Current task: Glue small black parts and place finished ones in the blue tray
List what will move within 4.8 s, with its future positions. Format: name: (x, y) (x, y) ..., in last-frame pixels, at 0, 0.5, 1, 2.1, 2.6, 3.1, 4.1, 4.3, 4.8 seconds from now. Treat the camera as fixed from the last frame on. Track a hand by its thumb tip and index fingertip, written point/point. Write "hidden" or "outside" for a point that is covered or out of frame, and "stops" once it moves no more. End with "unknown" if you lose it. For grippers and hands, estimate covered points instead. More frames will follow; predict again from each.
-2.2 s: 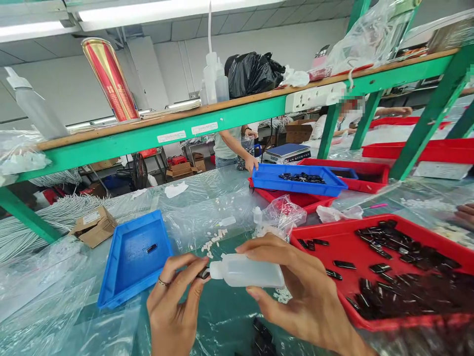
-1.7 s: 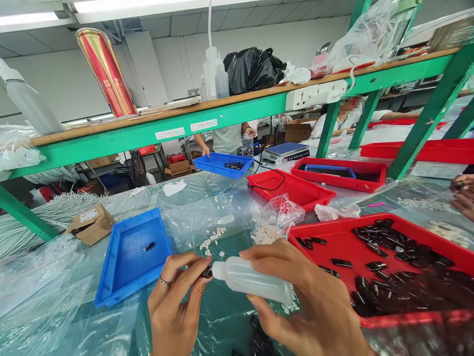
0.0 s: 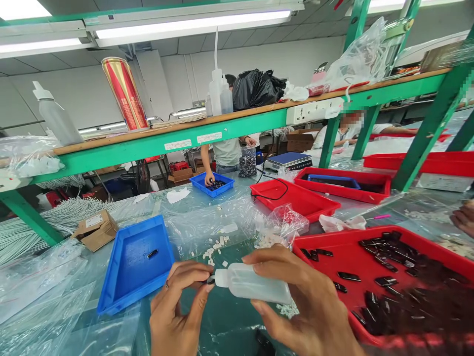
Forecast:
translucent white glue bottle: (253, 284) (261, 291) (265, 294) (261, 290) (265, 299) (268, 308) (283, 268) (272, 245) (232, 296)
small black plastic part: (209, 280) (216, 284) (216, 284) hidden (214, 287) (214, 286) (211, 285) (202, 289) (188, 326)
left hand: (207, 280)/(207, 279) (211, 283)/(217, 282) (213, 283)/(215, 282) unknown
right hand: (251, 297)/(251, 275) (257, 311)/(251, 280) (263, 310)/(258, 284) (261, 301)/(257, 280) unknown

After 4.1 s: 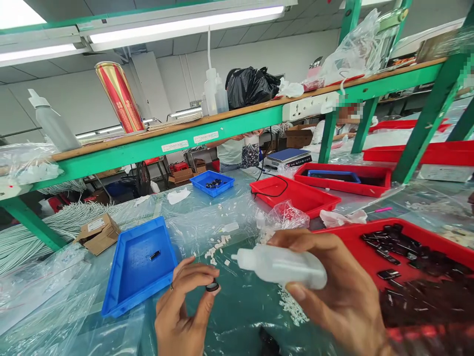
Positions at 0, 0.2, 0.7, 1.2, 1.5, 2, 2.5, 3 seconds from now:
translucent white glue bottle: (283, 266) (271, 244) (235, 296) stops
small black plastic part: (212, 286) (203, 290) (191, 327) (195, 340) (202, 342) outside outside outside
tiny white insert: hidden hidden hidden hidden (234, 259) outside outside hidden
left hand: (212, 282)/(212, 282) (204, 287)/(199, 288) (198, 323)/(199, 323) (206, 335)/(209, 332) (211, 338)/(214, 335) outside outside outside
right hand: (284, 283)/(289, 257) (262, 264)/(256, 233) (229, 306)/(233, 294) (209, 258)/(212, 251) (223, 257)/(227, 251) outside outside outside

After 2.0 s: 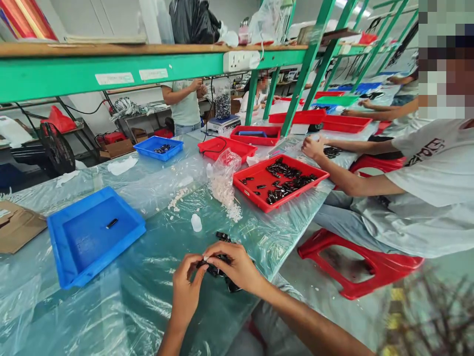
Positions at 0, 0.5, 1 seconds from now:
left hand: (207, 260)/(205, 260) (215, 267)/(214, 268) (215, 268)/(214, 270)
right hand: (207, 258)/(204, 258) (218, 269)/(211, 269) (220, 274)/(212, 277)

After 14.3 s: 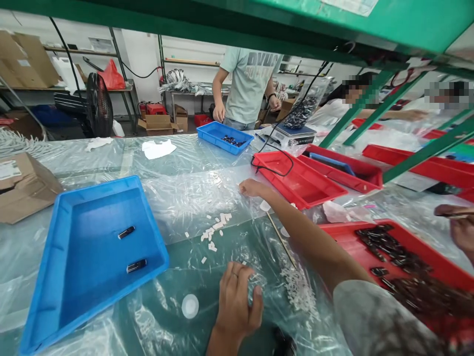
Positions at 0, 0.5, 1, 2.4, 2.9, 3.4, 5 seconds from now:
right hand: (235, 189)/(237, 185) (226, 183)/(227, 178) (229, 186)/(231, 181) (212, 193)/(213, 188) (211, 186)/(211, 181) unknown

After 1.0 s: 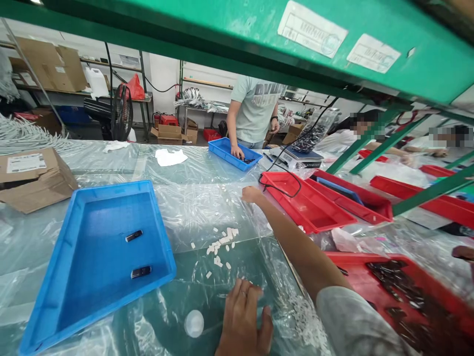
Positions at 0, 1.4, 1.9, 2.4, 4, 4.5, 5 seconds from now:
left hand: (257, 306)/(263, 293) (260, 307)/(265, 297) (259, 307)/(265, 295) (260, 305)/(262, 290) (266, 307)/(267, 297) (262, 301)/(270, 304) (265, 296)/(265, 293)
right hand: (238, 199)/(240, 195) (220, 204)/(221, 200) (220, 198)/(220, 193) unknown

